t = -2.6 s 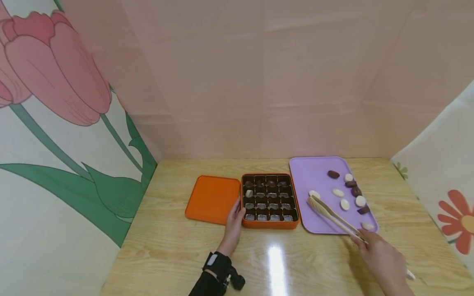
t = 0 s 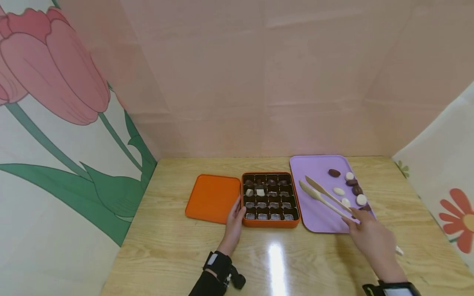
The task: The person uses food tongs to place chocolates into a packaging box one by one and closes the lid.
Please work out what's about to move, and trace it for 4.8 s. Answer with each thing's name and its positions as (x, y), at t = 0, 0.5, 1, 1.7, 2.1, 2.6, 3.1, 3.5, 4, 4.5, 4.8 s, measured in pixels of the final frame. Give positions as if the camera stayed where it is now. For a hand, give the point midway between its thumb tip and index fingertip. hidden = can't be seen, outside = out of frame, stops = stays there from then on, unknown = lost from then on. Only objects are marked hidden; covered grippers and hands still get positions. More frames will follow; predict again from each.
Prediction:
cream food tongs: (341, 208) (348, 216) (352, 218) (351, 217) (324, 210) (307, 207) (306, 206) (321, 208) (357, 221) (377, 231) (380, 233)
oval white chocolate: (316, 193) (316, 193) (316, 193) (313, 188) (285, 185) (272, 191) stops
right hand: (359, 214) (366, 222) (371, 225) (369, 223) (342, 215) (325, 212) (324, 211) (339, 213) (374, 227) (395, 236) (398, 238)

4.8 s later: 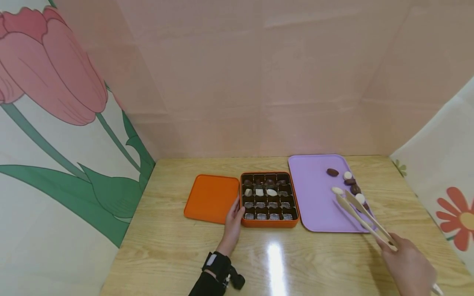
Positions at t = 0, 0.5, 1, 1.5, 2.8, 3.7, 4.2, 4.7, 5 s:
cream food tongs: (378, 232) (380, 233) (379, 229) (368, 226) (317, 210) (337, 213) (370, 214) (381, 214) (377, 213)
oval white chocolate: (345, 202) (345, 195) (344, 195) (331, 192) (283, 191) stops
right hand: (396, 237) (398, 239) (399, 236) (388, 233) (333, 214) (355, 217) (386, 222) (397, 222) (395, 222)

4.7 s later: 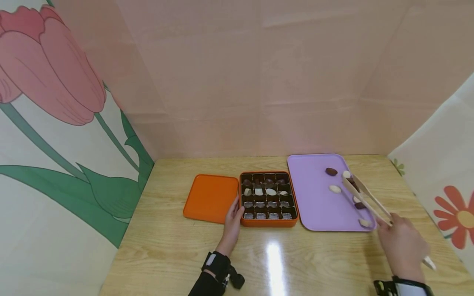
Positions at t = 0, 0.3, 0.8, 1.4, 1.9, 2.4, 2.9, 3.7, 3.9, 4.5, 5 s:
cream food tongs: (379, 213) (376, 211) (375, 211) (375, 214) (363, 212) (321, 212) (284, 215) (280, 216) (281, 216) (324, 201) (354, 192)
rounded dark chocolate: (354, 188) (353, 188) (351, 187) (349, 187) (331, 182) (286, 184) (250, 198) (249, 202) stops
right hand: (395, 220) (393, 220) (391, 220) (392, 221) (378, 218) (339, 216) (304, 219) (298, 220) (300, 220) (341, 205) (372, 198)

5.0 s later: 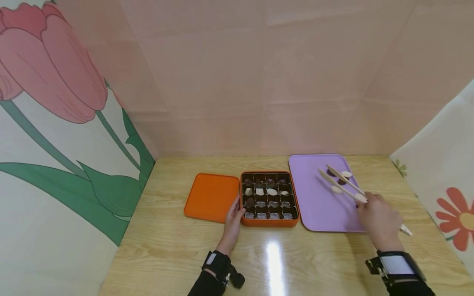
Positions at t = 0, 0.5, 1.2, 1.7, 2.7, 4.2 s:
cream food tongs: (355, 193) (359, 190) (360, 194) (342, 206) (293, 218) (375, 209)
oval dark chocolate: (332, 172) (334, 171) (331, 170) (307, 179) (260, 202) (260, 203)
right hand: (373, 199) (375, 197) (377, 203) (359, 212) (311, 221) (390, 214)

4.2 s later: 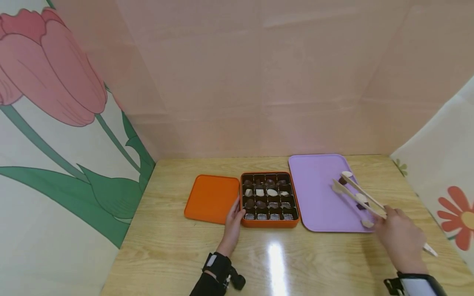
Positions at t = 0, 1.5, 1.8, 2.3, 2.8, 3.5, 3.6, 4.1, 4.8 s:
cream food tongs: (376, 209) (381, 212) (383, 213) (350, 213) (314, 221) (307, 217) (307, 218) (328, 222) (399, 241)
ridged dark chocolate: (343, 180) (352, 185) (351, 184) (314, 183) (276, 199) (272, 202) stops
right hand: (391, 214) (395, 223) (398, 222) (368, 218) (332, 225) (325, 221) (325, 221) (348, 227) (418, 250)

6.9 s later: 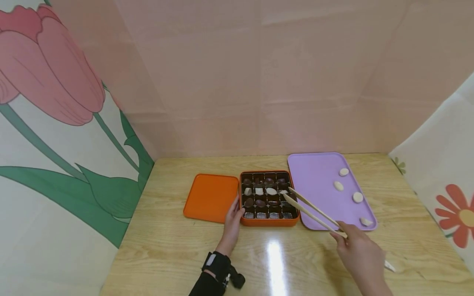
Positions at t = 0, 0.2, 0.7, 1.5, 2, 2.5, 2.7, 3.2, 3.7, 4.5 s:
cream food tongs: (329, 224) (324, 223) (323, 222) (323, 222) (322, 222) (333, 224) (351, 227) (390, 232) (388, 229) (372, 229)
round white chocolate: (358, 197) (358, 197) (358, 197) (358, 197) (358, 197) (358, 197) (358, 197) (358, 197) (358, 197) (337, 195)
right hand: (347, 227) (343, 228) (341, 227) (341, 227) (341, 227) (352, 229) (368, 233) (409, 237) (406, 235) (390, 235)

